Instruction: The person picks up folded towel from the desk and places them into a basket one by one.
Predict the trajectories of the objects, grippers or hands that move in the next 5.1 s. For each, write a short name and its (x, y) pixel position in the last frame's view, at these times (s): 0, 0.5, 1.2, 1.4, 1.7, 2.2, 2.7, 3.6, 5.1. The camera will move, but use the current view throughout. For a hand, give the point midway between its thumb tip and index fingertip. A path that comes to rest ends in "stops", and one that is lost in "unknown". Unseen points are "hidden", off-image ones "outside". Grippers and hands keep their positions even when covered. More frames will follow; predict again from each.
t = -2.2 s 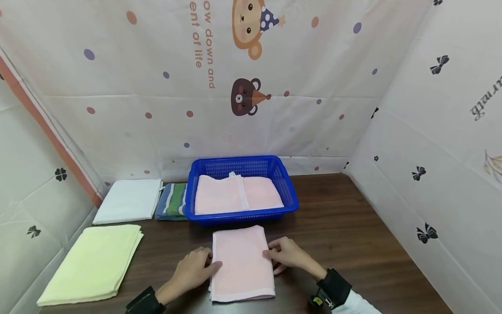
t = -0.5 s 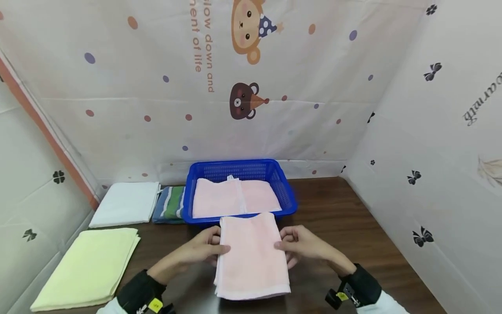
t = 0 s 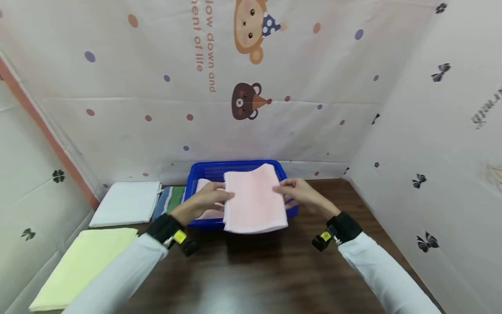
folded pink towel: (255, 200) (258, 184) (263, 189) (257, 191) stops
folded yellow towel: (85, 264) (85, 264) (85, 264) (85, 264) (85, 264) (85, 264) (97, 259) (145, 267) (222, 273)
left hand: (236, 197) (240, 183) (240, 198) (239, 198) (229, 195) (125, 224) (84, 257) (130, 260) (202, 263)
right hand: (277, 192) (279, 182) (277, 185) (276, 191) (282, 200) (280, 204) (282, 206) (290, 222) (248, 280)

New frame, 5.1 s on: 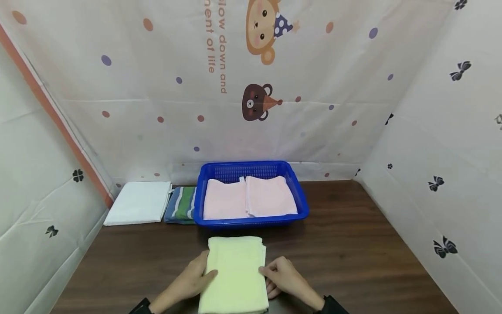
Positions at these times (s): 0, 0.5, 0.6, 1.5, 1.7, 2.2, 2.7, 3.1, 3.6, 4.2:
folded yellow towel: (235, 275) (236, 274) (236, 274) (235, 277) (235, 276) (240, 276) (243, 277) (247, 214) (231, 190) (230, 195)
left hand: (215, 264) (215, 265) (215, 266) (217, 267) (214, 267) (215, 273) (219, 270) (219, 205) (211, 180) (211, 189)
right hand: (260, 281) (260, 285) (261, 286) (261, 280) (259, 274) (262, 272) (266, 266) (272, 201) (253, 187) (250, 192)

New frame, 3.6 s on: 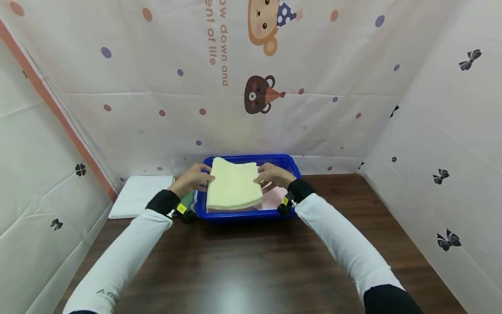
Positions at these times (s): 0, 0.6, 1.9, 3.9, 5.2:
folded white towel: (140, 195) (140, 195) (146, 195) (160, 279) (244, 273)
left hand: (213, 175) (213, 184) (139, 203) (147, 273) (225, 257)
right hand: (255, 181) (253, 186) (294, 204) (297, 247) (272, 277)

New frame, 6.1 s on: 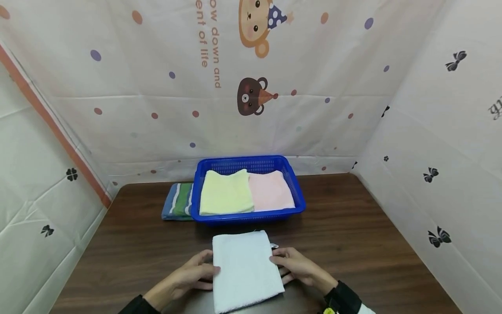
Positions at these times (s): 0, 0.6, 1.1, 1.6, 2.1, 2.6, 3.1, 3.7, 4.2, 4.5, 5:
folded white towel: (245, 270) (245, 263) (262, 194) (256, 171) (225, 182) (226, 188) (222, 196) stops
blue and green striped towel: (179, 201) (179, 201) (179, 201) (179, 201) (179, 201) (179, 201) (179, 201) (170, 228) (161, 273) (155, 284) (189, 285)
left hand: (219, 266) (218, 255) (231, 189) (231, 170) (203, 179) (202, 186) (181, 193) (169, 219) (163, 257) (164, 255) (189, 268)
right hand: (270, 260) (270, 251) (287, 186) (280, 168) (250, 178) (250, 187) (265, 197) (275, 258) (266, 264) (260, 265) (245, 270)

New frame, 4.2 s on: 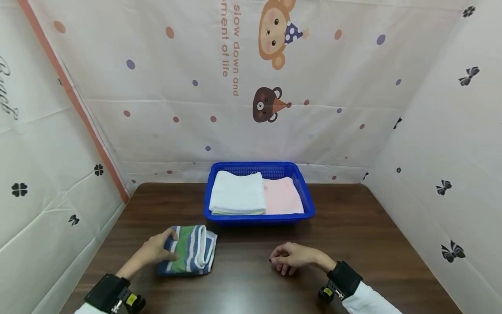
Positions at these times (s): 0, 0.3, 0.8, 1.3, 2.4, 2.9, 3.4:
blue and green striped towel: (187, 250) (180, 259) (208, 265) (237, 267) (247, 264) (281, 184) (288, 180)
left hand: (177, 251) (178, 249) (201, 263) (224, 268) (234, 258) (265, 183) (271, 185)
right hand: (274, 264) (268, 265) (253, 268) (256, 270) (266, 257) (301, 182) (299, 180)

